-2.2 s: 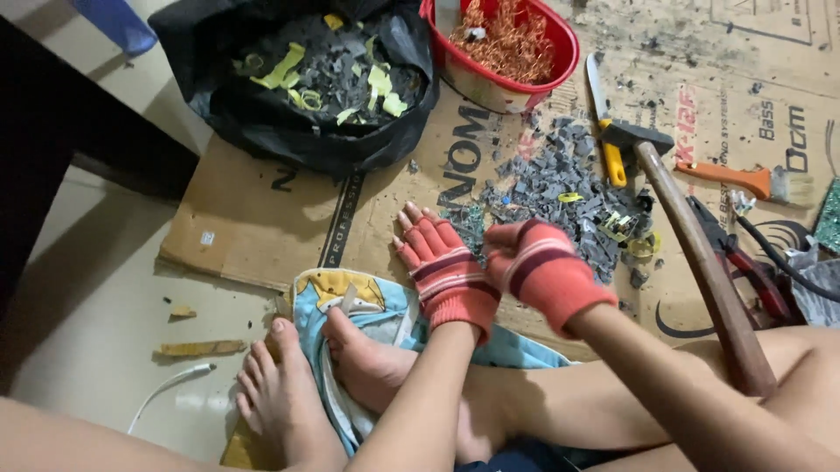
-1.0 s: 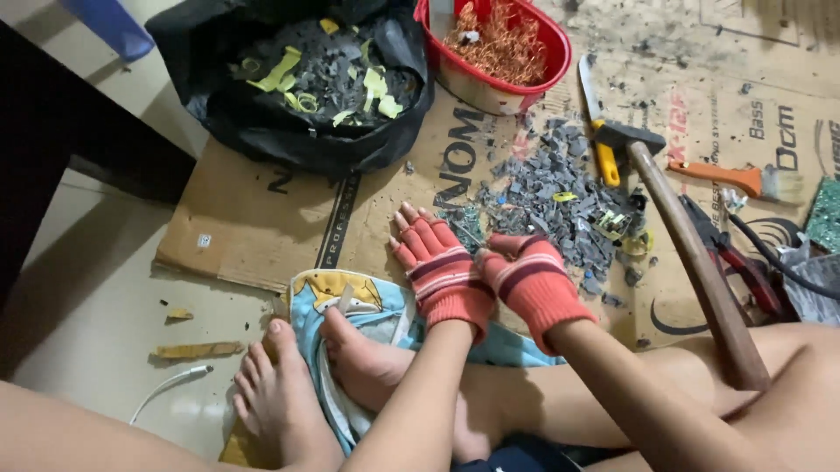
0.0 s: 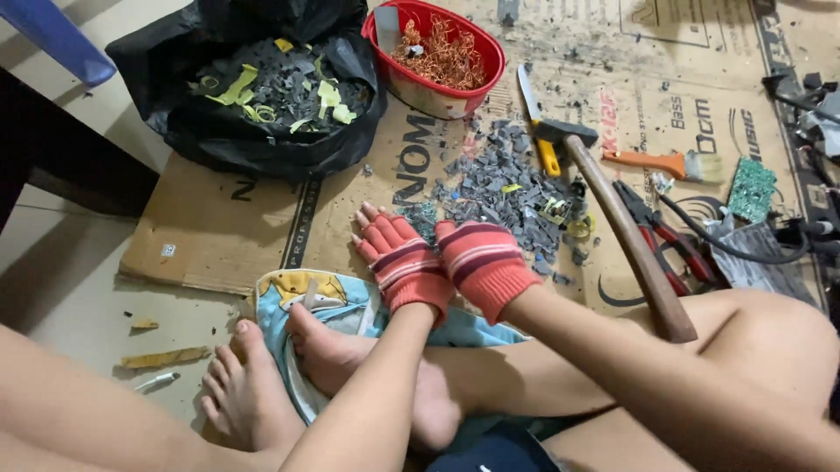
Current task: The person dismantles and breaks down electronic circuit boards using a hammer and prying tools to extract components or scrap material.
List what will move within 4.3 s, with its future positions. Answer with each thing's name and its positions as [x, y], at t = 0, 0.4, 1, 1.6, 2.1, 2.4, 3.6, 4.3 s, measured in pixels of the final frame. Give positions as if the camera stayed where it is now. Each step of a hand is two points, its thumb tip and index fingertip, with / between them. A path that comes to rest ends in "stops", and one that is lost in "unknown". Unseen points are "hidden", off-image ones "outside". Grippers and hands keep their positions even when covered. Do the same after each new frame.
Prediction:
green circuit board: [419, 219] [417, 225] [421, 225] [419, 219] [409, 216] [420, 220] [417, 214] [449, 220]
left hand: [431, 227]/[383, 208] [453, 263]/[387, 216] [444, 235]/[382, 210] [436, 227]/[383, 208] [428, 232]/[395, 209] [446, 237]/[383, 209] [437, 225]/[384, 203] [472, 241]/[409, 200]
right hand: [456, 239]/[457, 230] [439, 217]/[440, 210] [449, 245]/[451, 239] [438, 257]/[442, 251] [416, 236]/[422, 232] [444, 257]/[450, 254] [439, 256]/[445, 242] [536, 257]/[541, 226]

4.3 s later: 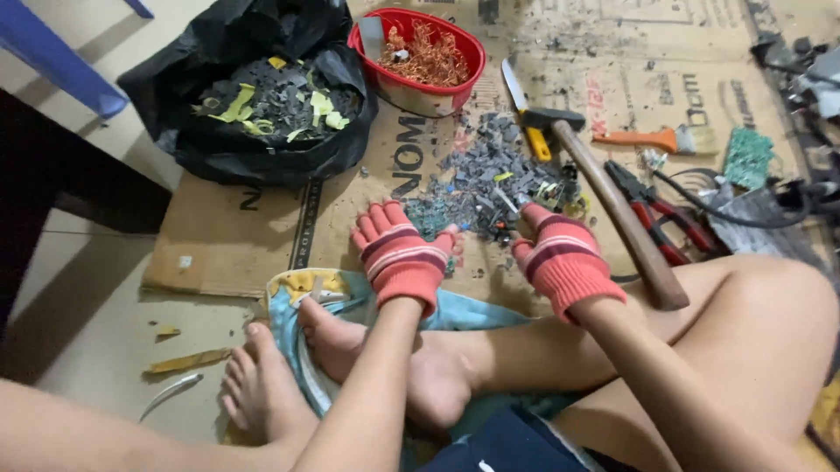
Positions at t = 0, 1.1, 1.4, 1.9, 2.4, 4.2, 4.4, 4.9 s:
wooden-handled hammer: [610, 199] [467, 246] [462, 251] [458, 252] [414, 205] [427, 248] [438, 246] [480, 245]
green circuit board: [428, 218] [387, 184] [375, 173] [330, 160] [325, 173] [328, 193] stops
screwdriver with wrapped handle: [517, 215] [498, 231] stops
left hand: [452, 236]/[388, 202] [393, 204]/[365, 176] [404, 175]/[365, 134] [330, 120]/[341, 133] [265, 148]/[300, 140] [263, 161]/[281, 156] [258, 162]/[277, 156] [272, 167]/[273, 163]
right hand: [515, 245]/[519, 215] [467, 266]/[447, 223] [462, 270]/[440, 239] [458, 272]/[442, 222] [424, 221]/[411, 223] [463, 223]/[450, 219] [422, 208]/[423, 238] [480, 257]/[466, 228]

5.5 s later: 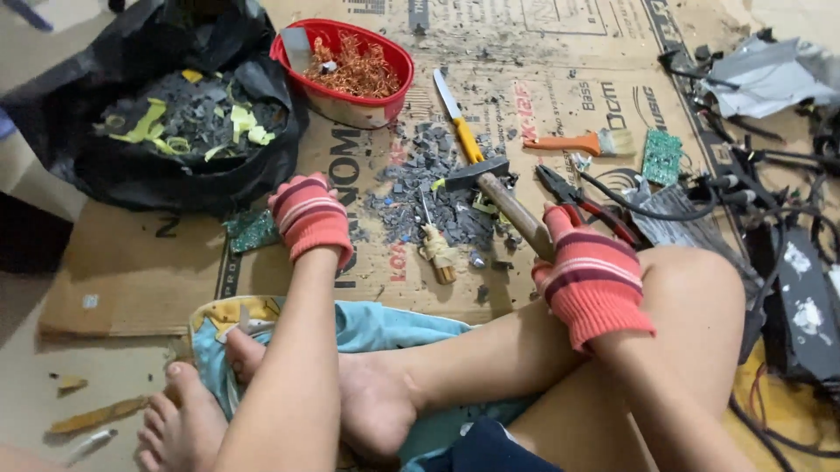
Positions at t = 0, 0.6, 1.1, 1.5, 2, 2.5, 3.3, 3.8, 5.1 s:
wooden-handled hammer: [541, 239] [583, 255] stops
yellow-handled knife: [459, 121] [459, 121] [459, 121] [459, 121] [459, 121] [467, 130] [484, 117] [473, 187] [467, 234]
green circuit board: [256, 229] [306, 221] stops
small electronic component: hidden [470, 212] [477, 203] [472, 208] [434, 213] [409, 205] [386, 222] [430, 212] [443, 210]
left hand: [340, 185]/[331, 180] [461, 206]/[458, 204] [476, 215]/[477, 199] [467, 212]/[475, 195] [427, 217]/[425, 198] [409, 210]/[401, 196] [384, 224]/[385, 210] [416, 209]/[415, 203] [452, 213]/[443, 189]
right hand: [540, 269]/[551, 215] [480, 226]/[475, 222] [485, 202]/[486, 205] [481, 193]/[475, 197] [485, 167]/[479, 154] [464, 138]/[474, 127] [472, 128]/[484, 131] [474, 187]/[458, 186] [467, 241]/[452, 192]

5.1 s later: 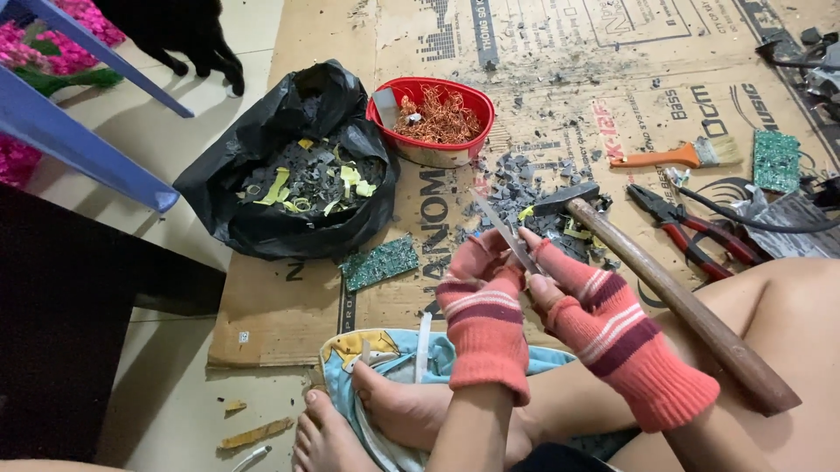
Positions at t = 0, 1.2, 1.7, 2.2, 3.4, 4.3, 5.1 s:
yellow-handled knife: [535, 271] [518, 266] [542, 293] [540, 284] [546, 295] [537, 289] [535, 280]
left hand: [519, 257]/[508, 233] [509, 261]/[501, 237] [507, 247]/[496, 233] [507, 237]/[500, 228] [493, 250]/[497, 253] [507, 257]/[497, 251] [522, 260]/[516, 247]
right hand: [538, 290]/[518, 239] [520, 276]/[505, 253] [533, 256]/[516, 234] [533, 269]/[511, 236] [536, 273]/[526, 250] [545, 302]/[513, 262] [540, 298]/[520, 250]

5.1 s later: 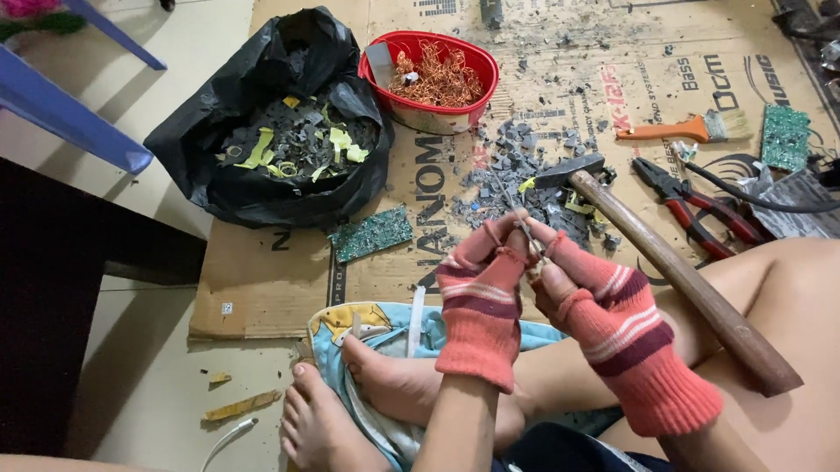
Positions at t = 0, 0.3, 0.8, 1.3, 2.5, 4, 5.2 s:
yellow-handled knife: [541, 260] [548, 270] [557, 260] [536, 259] [584, 277] [582, 318] [536, 301]
green circuit board: [371, 233] [371, 233] [371, 233] [371, 233] [371, 233] [337, 293] [345, 284]
left hand: [526, 237]/[520, 224] [517, 236]/[513, 221] [526, 240]/[528, 225] [511, 237]/[508, 225] [387, 149]/[391, 148] [404, 259]/[379, 226] [353, 252]/[312, 235]
right hand: [546, 280]/[526, 227] [550, 288]/[530, 220] [558, 269]/[535, 218] [538, 274]/[517, 221] [568, 264]/[568, 273] [567, 292]/[571, 299] [523, 305]/[545, 265]

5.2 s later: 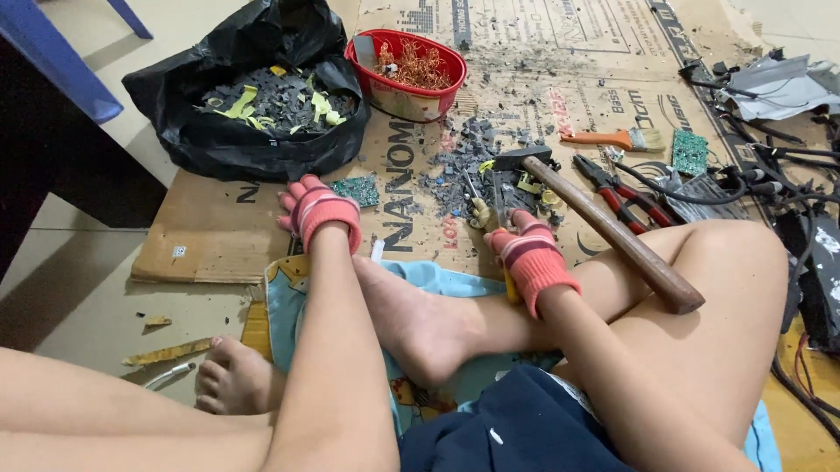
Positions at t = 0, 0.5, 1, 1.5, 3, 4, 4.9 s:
yellow-handled knife: [504, 239] [504, 237] [500, 232] [504, 232] [501, 235] [569, 145] [619, 142]
green circuit board: [349, 194] [352, 193] [377, 193] [392, 192] [430, 196] [430, 192] hidden
left hand: [345, 196]/[308, 180] [344, 211]/[309, 180] [363, 215]/[343, 193] [375, 201]/[360, 195] [413, 202]/[402, 197] [410, 203]/[401, 198] [472, 192]/[452, 174]
right hand: [494, 237]/[511, 212] [492, 236]/[508, 213] [492, 228]/[509, 210] [496, 232]/[511, 207] [498, 232]/[511, 209] [577, 133]/[545, 144] [377, 199]/[380, 171]

